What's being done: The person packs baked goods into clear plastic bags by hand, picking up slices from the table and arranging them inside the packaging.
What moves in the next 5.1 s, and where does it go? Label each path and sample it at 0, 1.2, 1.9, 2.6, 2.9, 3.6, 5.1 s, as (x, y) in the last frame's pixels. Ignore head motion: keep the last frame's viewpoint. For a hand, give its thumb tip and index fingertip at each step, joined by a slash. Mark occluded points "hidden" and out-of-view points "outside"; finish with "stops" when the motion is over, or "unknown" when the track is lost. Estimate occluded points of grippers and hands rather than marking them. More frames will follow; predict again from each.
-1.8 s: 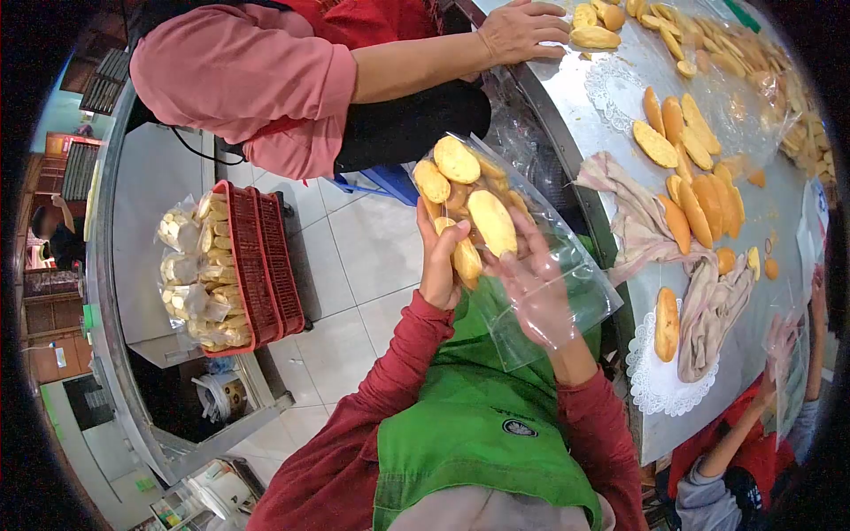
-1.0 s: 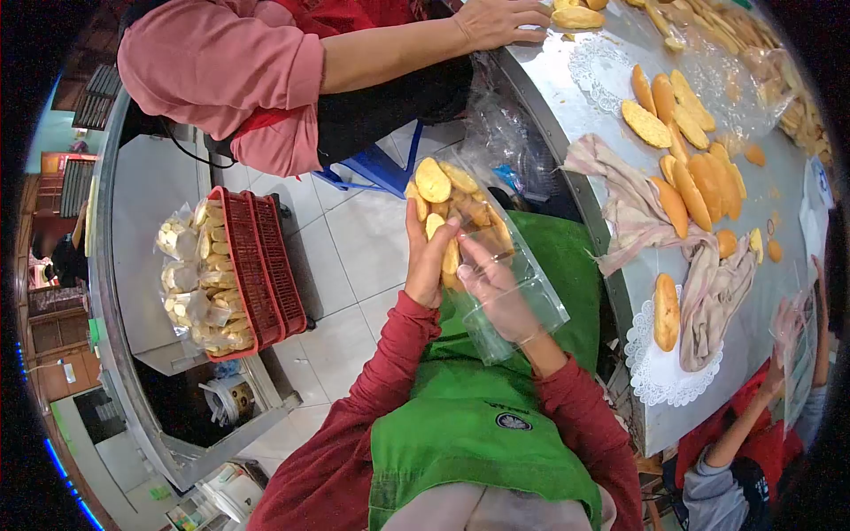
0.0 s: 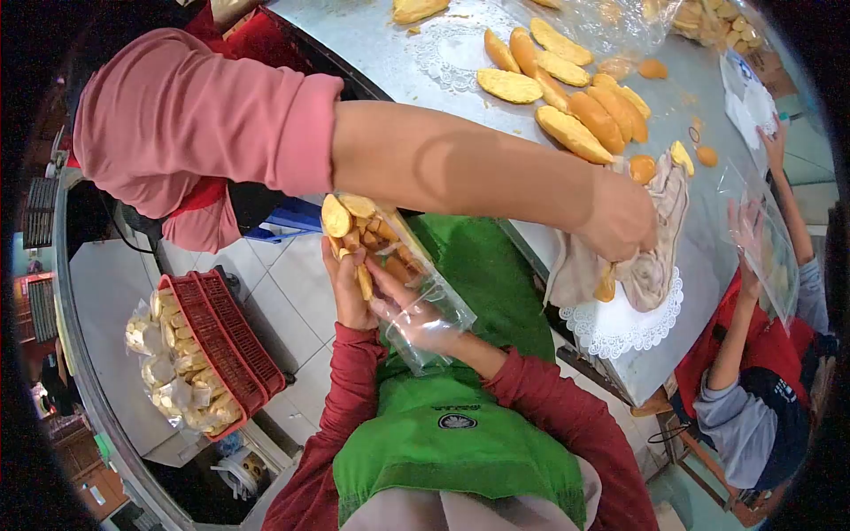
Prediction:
clear plastic bag of toast slices: (392, 276) (383, 273) (380, 271) (377, 260) stops
golden toast slice: hidden (587, 184) (619, 162) (525, 322) (460, 340) (392, 263) hidden
orange-crusted toast slice: (643, 169) (643, 169) (643, 169) (643, 169) (643, 169) (643, 169) (544, 274)
left hand: (352, 251)/(339, 231) (340, 253)/(325, 229) (337, 251)/(327, 228) (329, 244)/(312, 227) (338, 244)/(318, 227) (348, 246)/(330, 224) (333, 247)/(320, 224)
right hand: (373, 304)/(368, 262) (599, 198)/(598, 170) (635, 177)/(618, 120) (548, 325)/(520, 273) (459, 355)/(458, 310) (393, 282)/(390, 263) (566, 302)/(534, 247)

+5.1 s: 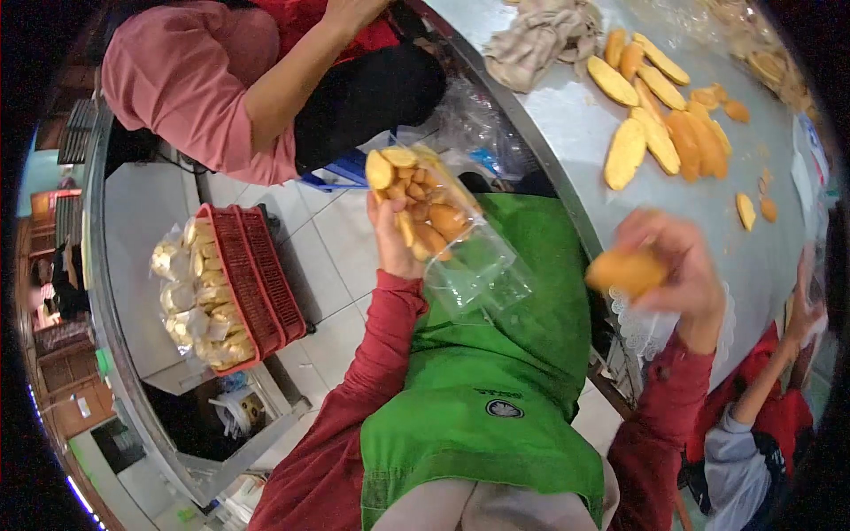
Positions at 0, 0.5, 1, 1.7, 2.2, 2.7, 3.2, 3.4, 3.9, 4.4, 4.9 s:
clear plastic bag of toast slices: (445, 228) (426, 213) (435, 216) (436, 212) (447, 224) (446, 229) (442, 228) (435, 225) (440, 229) (443, 222) (446, 223)
orange-crusted toast slice: (627, 271) (544, 290) (650, 282) (456, 249) (455, 220) hidden hidden hidden hidden hidden hidden
small oval toast slice: (768, 208) (768, 208) (768, 208) (768, 208) (768, 208) (768, 208) (767, 207) (765, 208) (757, 209) (535, 320) (447, 237)
left hand: (399, 200)/(388, 174) (384, 190)/(379, 168) (390, 195)/(384, 172) (401, 194)/(378, 172) (407, 204)/(392, 184) (398, 206)/(391, 180) (396, 208)/(394, 183) (388, 205)/(387, 182) (391, 201)/(396, 178) (398, 200)/(378, 183) (407, 203)/(382, 185)
right hand: (640, 304)/(620, 242) (574, 303)/(536, 273) (679, 300)/(644, 255) (480, 258)/(465, 231) (456, 254)/(440, 223) (510, 340)/(500, 307) (770, 203)/(771, 191) (760, 217)/(760, 208) (777, 214)/(756, 187) (555, 341)/(542, 292) (464, 259)/(464, 226)

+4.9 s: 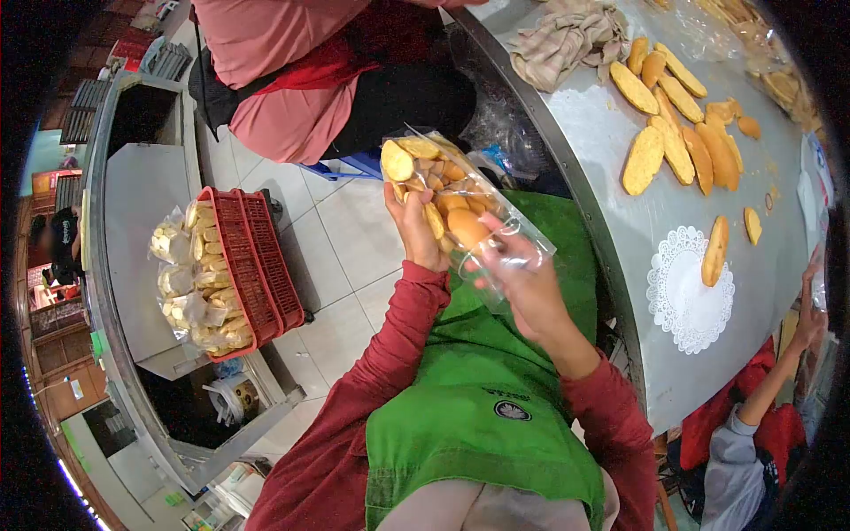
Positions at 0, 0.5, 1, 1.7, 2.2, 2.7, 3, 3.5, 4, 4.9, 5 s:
clear plastic bag of toast slices: (462, 215) (464, 214) (471, 216) (441, 218) (444, 219) (455, 220) stops
small oval toast slice: (467, 228) (460, 204) (458, 208) hidden hidden hidden hidden hidden hidden hidden hidden
orange-backed oval toast slice: (749, 127) (749, 127) (749, 127) (749, 127) (745, 132) (733, 145) (681, 212) (667, 226) (675, 210) stops
long golden toast slice: (699, 159) (699, 159) (699, 159) (699, 159) (699, 159) (699, 159) (699, 159) (699, 159) (699, 159) (710, 190) (699, 204)
left hand: (426, 192)/(399, 173) (426, 194)/(398, 176) (427, 192)/(412, 172) (397, 195)/(388, 173) (398, 201)/(386, 177) (411, 198)/(405, 173) stops
right hand: (484, 252)/(484, 219) (473, 228)/(475, 203) (488, 225)/(483, 189) (741, 179)/(740, 189) (754, 147)/(754, 134) (748, 165)/(722, 137) (694, 232)/(693, 204) (690, 247)/(695, 243) (709, 185)/(717, 169) (722, 175)/(737, 158) (717, 184)/(727, 167)

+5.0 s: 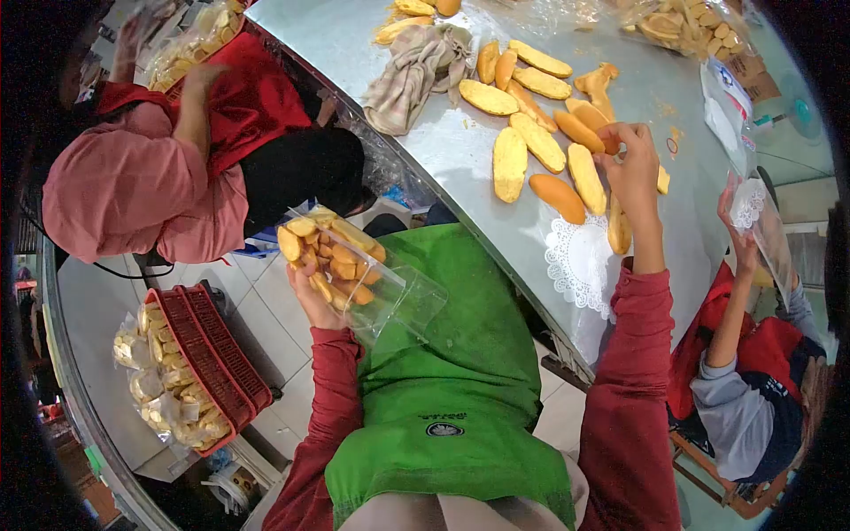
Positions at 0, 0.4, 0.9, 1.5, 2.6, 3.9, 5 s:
clear plastic bag of toast slices: (356, 272) (358, 271) (351, 264) (340, 267) (361, 276) stops
narrow toast slice: (599, 100) (599, 100) (559, 206) (389, 293) (353, 279) hidden hidden
mottled toast slice: (595, 77) (595, 77) (595, 77) (595, 77) (595, 77) (630, 102) (372, 295)
left hand: (310, 267)/(302, 249) (312, 265)/(307, 245) (307, 257)/(295, 239) (305, 262)/(290, 246) (326, 263)/(309, 243) (312, 258)/(310, 237) (327, 260)/(308, 240)
right hand: (600, 154)/(605, 133) (623, 129)/(620, 119) (580, 214)/(574, 180) (411, 320)/(403, 294) (381, 295)/(363, 273) (626, 99)/(635, 83) (392, 320)/(391, 279)

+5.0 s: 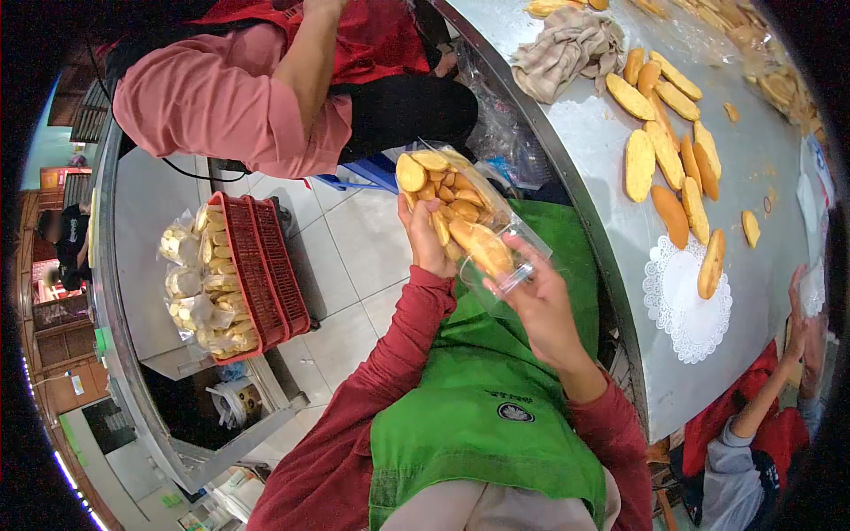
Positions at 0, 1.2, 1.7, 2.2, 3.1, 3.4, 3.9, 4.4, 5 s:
clear plastic bag of toast slices: (469, 223) (479, 229) (466, 222) (469, 224) (481, 234) (491, 243) (497, 244) (483, 230) (473, 234)
mottled toast slice: (481, 247) (468, 228) (445, 222) (451, 222) hidden hidden hidden hidden hidden
wide yellow toast slice: (639, 165) (639, 165) (639, 165) (643, 206) (479, 236) (483, 238) (492, 238) (515, 294) (569, 332)
left hand: (435, 201)/(417, 176) (443, 206)/(431, 177) (428, 201)/(422, 173) (426, 200)/(405, 177) (442, 215)/(416, 195) (457, 223)/(430, 198) (462, 226)/(432, 197) (450, 219)/(425, 190) (434, 212)/(410, 189)
right hand: (495, 278)/(502, 237) (497, 283)/(491, 233) (650, 167)/(665, 171) (645, 204)/(657, 193) (492, 274)/(496, 233) (495, 279)/(499, 233) (523, 262)/(511, 237) (518, 309)/(520, 273) (568, 325)/(581, 306)

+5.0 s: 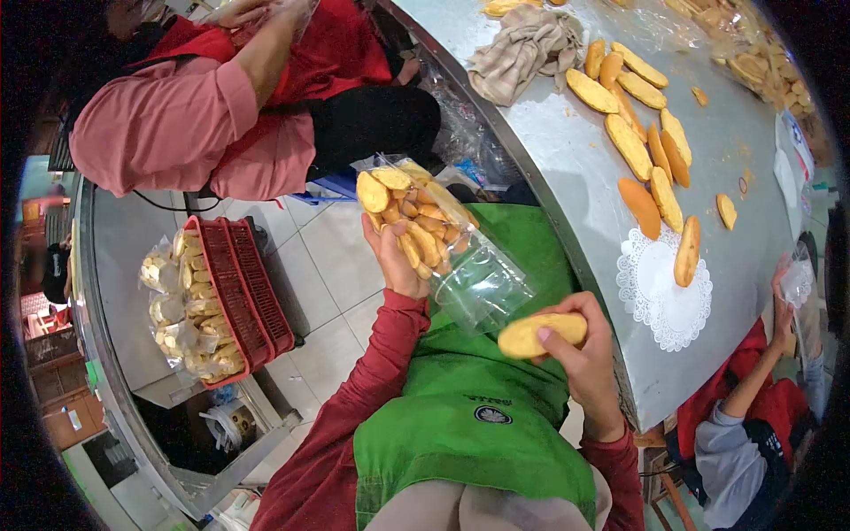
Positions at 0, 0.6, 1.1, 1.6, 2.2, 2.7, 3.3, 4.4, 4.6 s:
clear plastic bag of toast slices: (441, 243) (465, 251) (477, 259) (464, 276) (467, 271) (473, 278) stops
wide yellow toast slice: (542, 335) (477, 263) (468, 244) (452, 272) (479, 243) stops
left hand: (399, 224)/(375, 203) (425, 237)/(397, 214) (442, 243)/(409, 210) (439, 272)/(400, 240) (443, 251)/(406, 227) (440, 252)/(409, 231) stops
right hand: (540, 328)/(552, 308) (486, 300)/(489, 261) (469, 287)/(489, 245) (463, 310)/(472, 265) (457, 304)/(459, 264) (455, 307)/(458, 266) (593, 373)/(583, 364) (692, 274)/(683, 253) (703, 253)/(699, 234)

